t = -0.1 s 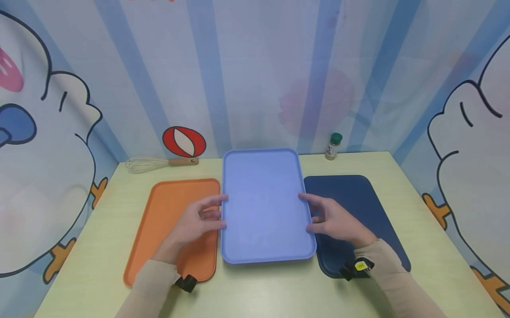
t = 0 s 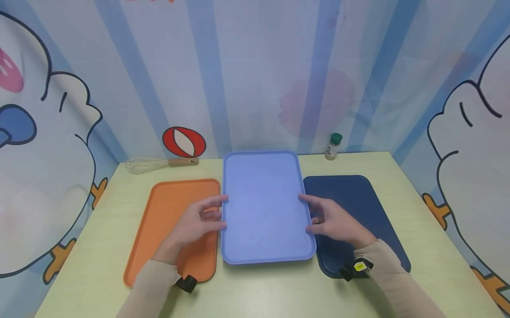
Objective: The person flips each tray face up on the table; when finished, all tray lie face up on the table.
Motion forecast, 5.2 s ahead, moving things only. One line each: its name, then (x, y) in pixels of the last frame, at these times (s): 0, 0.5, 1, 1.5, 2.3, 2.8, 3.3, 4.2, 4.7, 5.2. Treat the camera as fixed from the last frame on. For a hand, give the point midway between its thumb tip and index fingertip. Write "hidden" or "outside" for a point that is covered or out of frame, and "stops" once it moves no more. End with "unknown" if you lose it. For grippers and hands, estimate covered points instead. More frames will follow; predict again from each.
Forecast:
light blue tray: (265, 206) (265, 210) (264, 212) (263, 217) (264, 219) stops
left hand: (230, 206) (231, 210) (231, 212) (231, 214) (234, 214) (235, 215) stops
right hand: (298, 209) (298, 212) (297, 214) (296, 217) (295, 219) (295, 221) (295, 221) (295, 221) (297, 222) (299, 218)

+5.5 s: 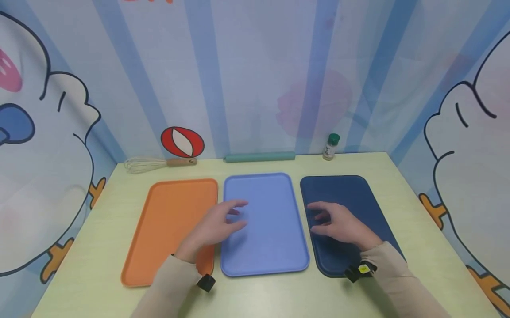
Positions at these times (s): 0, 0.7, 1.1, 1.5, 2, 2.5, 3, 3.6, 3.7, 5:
left hand: (248, 208) (284, 209) (300, 205) (312, 206) (317, 207) (320, 206) (321, 207) (321, 207) (321, 207) (312, 199)
right hand: (305, 213) (334, 207) (353, 209) (367, 218) (368, 224) (368, 224) (368, 223) (368, 223) (368, 223) (364, 217)

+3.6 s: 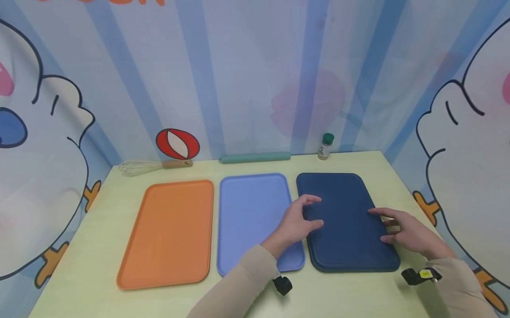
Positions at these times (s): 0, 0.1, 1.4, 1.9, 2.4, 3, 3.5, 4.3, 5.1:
dark navy tray: (346, 220) (346, 220) (346, 217) (345, 214) (346, 213) (346, 212) (345, 210) (345, 206) (343, 203)
left hand: (316, 206) (316, 206) (307, 199) (308, 195) (310, 193) (310, 190) (314, 188) (319, 181) (322, 169)
right hand: (363, 221) (363, 221) (358, 215) (353, 212) (330, 206) (314, 212) (309, 219) (315, 210) (327, 205)

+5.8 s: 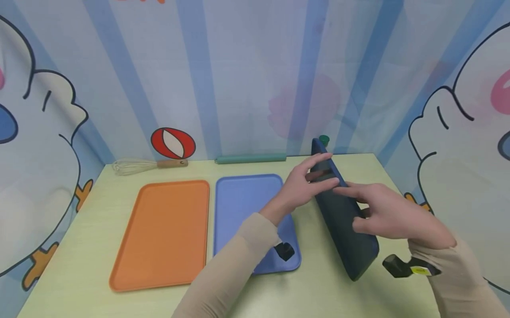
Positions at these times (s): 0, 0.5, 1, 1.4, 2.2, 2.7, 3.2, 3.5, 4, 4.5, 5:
dark navy tray: (343, 210) (344, 212) (344, 212) (345, 210) (346, 197) (347, 196) (345, 197) (342, 200) (340, 204) (339, 205) (338, 208)
left hand: (328, 166) (331, 166) (334, 169) (333, 172) (303, 196) (299, 200) stops
right hand: (336, 199) (343, 196) (344, 191) (350, 187) (367, 180) (369, 181) (370, 186) (368, 193) (365, 199) (362, 203) (360, 206)

